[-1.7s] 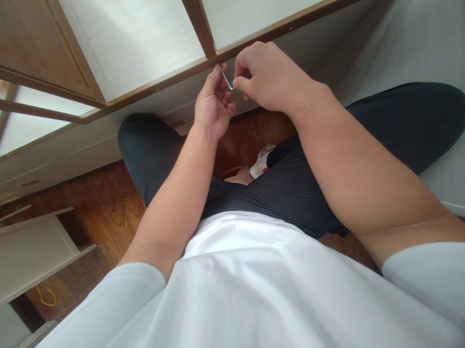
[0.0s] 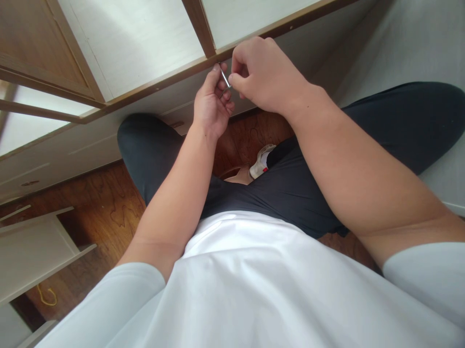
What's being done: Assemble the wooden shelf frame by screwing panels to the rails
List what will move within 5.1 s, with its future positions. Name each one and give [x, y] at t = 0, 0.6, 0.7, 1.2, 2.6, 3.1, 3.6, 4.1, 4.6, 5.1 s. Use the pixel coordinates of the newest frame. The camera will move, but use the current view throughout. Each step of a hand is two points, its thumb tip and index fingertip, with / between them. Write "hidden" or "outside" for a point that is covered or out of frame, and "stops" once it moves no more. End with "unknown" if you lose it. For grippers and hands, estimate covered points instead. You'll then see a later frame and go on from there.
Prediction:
left hand: [218, 56]/[224, 61] [218, 57]/[226, 61] [219, 60]/[225, 59] [218, 63]/[217, 57] [220, 63]/[220, 60] [219, 67]/[219, 56] [220, 63]/[221, 58] stops
right hand: [239, 76]/[233, 85] [236, 74]/[233, 82] [236, 75]/[234, 85] [236, 82]/[236, 91] [237, 94]/[236, 104] [240, 92]/[238, 101] [235, 71]/[231, 80] [235, 83]/[231, 91] [236, 92]/[232, 100] [234, 95]/[232, 103]

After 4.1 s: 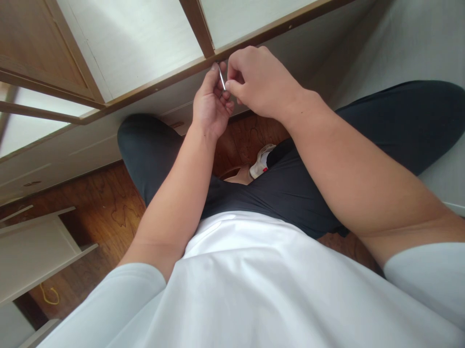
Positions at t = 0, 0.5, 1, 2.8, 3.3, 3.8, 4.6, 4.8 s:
left hand: [218, 64]/[219, 56] [219, 63]/[219, 69] [216, 61]/[220, 66] unknown
right hand: [234, 82]/[230, 91] [235, 92]/[232, 100] [233, 94]/[231, 103] [231, 69]/[228, 76] [230, 68]/[228, 79] [230, 69]/[229, 83] [237, 85]/[233, 96] [237, 87]/[235, 97]

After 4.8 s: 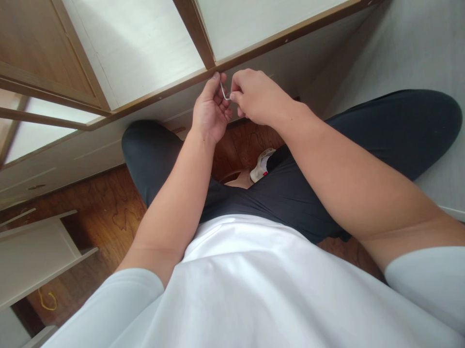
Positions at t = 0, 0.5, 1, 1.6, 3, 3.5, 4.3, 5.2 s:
left hand: [214, 67]/[222, 78] [217, 66]/[223, 78] [215, 65]/[222, 77] [214, 67]/[221, 73] [222, 70]/[226, 68] [222, 72]/[228, 70] [224, 91]/[232, 100] [217, 69]/[224, 75]
right hand: [236, 95]/[234, 105] [230, 104]/[231, 111] [231, 102]/[231, 107] [233, 101]/[231, 106] [231, 88]/[231, 96] [231, 90]/[230, 94] [237, 93]/[234, 97] [233, 96]/[233, 101]

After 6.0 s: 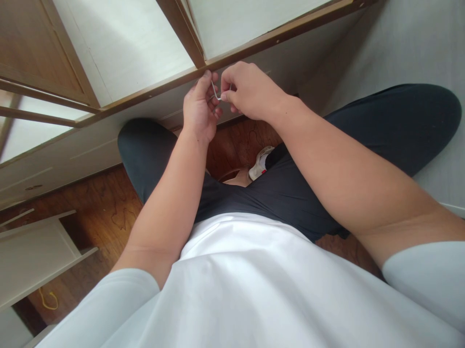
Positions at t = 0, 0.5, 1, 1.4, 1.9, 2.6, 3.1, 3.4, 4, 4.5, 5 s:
left hand: [200, 63]/[215, 77] [195, 66]/[216, 81] [207, 68]/[220, 78] [210, 72]/[221, 70] [207, 70]/[218, 78] [208, 73]/[213, 82] [209, 73]/[213, 80] [209, 74]/[215, 79] [206, 74]/[214, 82] [208, 72]/[213, 83] [209, 69]/[215, 83]
right hand: [226, 97]/[226, 104] [225, 93]/[225, 104] [223, 85]/[221, 95] [222, 84]/[220, 92] [226, 92]/[228, 104] [226, 100]/[227, 107] [226, 99]/[228, 107] [224, 90]/[225, 105] [227, 99]/[225, 107] [226, 104]/[224, 109] [224, 99]/[223, 110]

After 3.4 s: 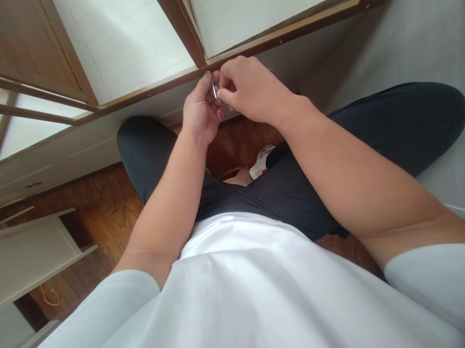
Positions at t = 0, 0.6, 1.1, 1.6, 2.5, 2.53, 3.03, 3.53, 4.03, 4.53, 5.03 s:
right hand: [226, 87]/[226, 103] [228, 96]/[226, 105] [227, 102]/[225, 107] [225, 97]/[224, 108] [223, 98]/[223, 102] [222, 99]/[223, 103] [223, 82]/[223, 94] [226, 90]/[223, 102] [224, 97]/[226, 110] [224, 78]/[225, 87] [227, 84]/[229, 94]

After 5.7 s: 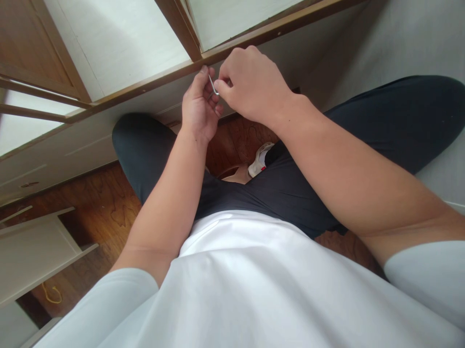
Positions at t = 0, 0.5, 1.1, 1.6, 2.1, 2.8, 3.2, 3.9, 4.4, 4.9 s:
left hand: [209, 65]/[209, 71] [194, 56]/[208, 72] [206, 63]/[210, 74] [206, 62]/[211, 74] [207, 65]/[213, 74] [207, 63]/[214, 75] [207, 64]/[210, 73] [206, 62]/[213, 72] [205, 61]/[214, 74] [206, 69]/[217, 78]
right hand: [223, 76]/[226, 85] [223, 76]/[225, 82] [224, 79]/[228, 87] [224, 78]/[229, 96] [223, 80]/[228, 97] [224, 98]/[227, 106] [225, 90]/[224, 101] [219, 90]/[221, 94] [223, 89]/[226, 98] [223, 91]/[225, 104]

